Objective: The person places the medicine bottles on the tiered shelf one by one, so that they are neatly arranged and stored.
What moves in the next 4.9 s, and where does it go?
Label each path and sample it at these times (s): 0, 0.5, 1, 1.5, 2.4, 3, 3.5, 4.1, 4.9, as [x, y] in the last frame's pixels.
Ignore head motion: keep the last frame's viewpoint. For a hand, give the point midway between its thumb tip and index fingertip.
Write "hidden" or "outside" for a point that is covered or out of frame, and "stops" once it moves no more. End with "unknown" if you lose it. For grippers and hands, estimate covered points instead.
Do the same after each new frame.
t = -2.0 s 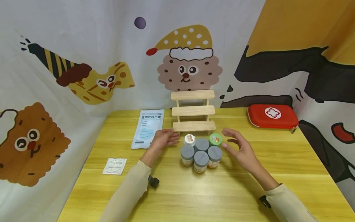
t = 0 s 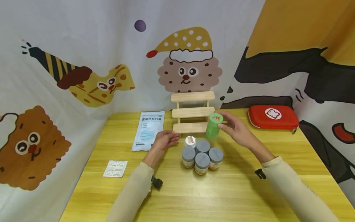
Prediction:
green medicine bottle: [214, 125] [206, 109] [191, 96] [183, 90] [179, 87] stops
right hand: [218, 119] [209, 103] [195, 89] [185, 83] [180, 79] [183, 82] [194, 87] [203, 115] [213, 147]

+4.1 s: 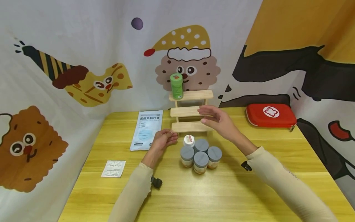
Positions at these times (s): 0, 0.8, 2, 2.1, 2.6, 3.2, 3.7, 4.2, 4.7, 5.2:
gray-capped medicine bottle: [214, 157] [214, 157] [214, 157] [214, 157] [216, 148] [216, 122] [207, 103] [200, 88] [195, 85] [192, 85]
right hand: [202, 114] [212, 146] [215, 154] [216, 154] [220, 143] [220, 116] [211, 95] [205, 80] [198, 77] [194, 76]

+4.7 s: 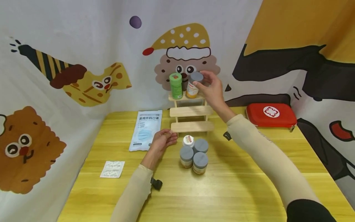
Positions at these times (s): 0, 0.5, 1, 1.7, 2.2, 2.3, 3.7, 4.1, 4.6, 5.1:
gray-capped medicine bottle: [201, 147] [201, 147] [201, 147] [201, 147] [201, 147] [201, 147] [200, 147] [201, 146] [204, 142] [208, 121]
right hand: [198, 77] [194, 75] [195, 76] [201, 86] [203, 109] [203, 114] [203, 145] [203, 145] [207, 138] [212, 114]

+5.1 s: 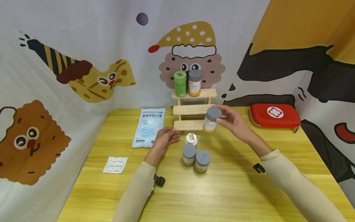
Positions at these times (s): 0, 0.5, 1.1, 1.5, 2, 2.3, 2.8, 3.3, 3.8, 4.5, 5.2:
gray-capped medicine bottle: [211, 120] [213, 97] [212, 84] [210, 82] stops
right hand: [216, 113] [218, 90] [216, 76] [215, 73] [213, 73] [214, 72] [218, 78] [211, 102] [205, 138] [202, 158] [202, 159]

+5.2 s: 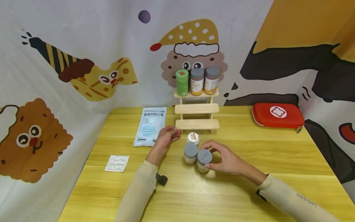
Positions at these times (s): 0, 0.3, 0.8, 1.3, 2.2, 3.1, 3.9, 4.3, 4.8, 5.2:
gray-capped medicine bottle: [204, 160] [205, 158] [208, 138] [196, 112] [186, 101] stops
right hand: [204, 159] [205, 155] [208, 133] [198, 107] [187, 95] [186, 93] [189, 127] [192, 144] [191, 149] [191, 153]

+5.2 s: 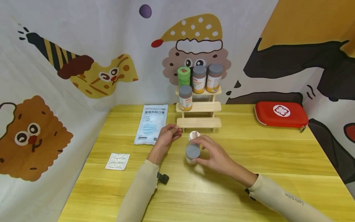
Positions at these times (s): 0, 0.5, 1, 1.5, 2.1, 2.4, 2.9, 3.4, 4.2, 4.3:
gray-capped medicine bottle: [192, 154] [193, 157] [193, 160] [202, 144] [205, 106] [204, 99] [203, 98] stops
right hand: [193, 152] [192, 156] [192, 157] [202, 139] [209, 100] [207, 93] [206, 90] [202, 90] [204, 114] [201, 120]

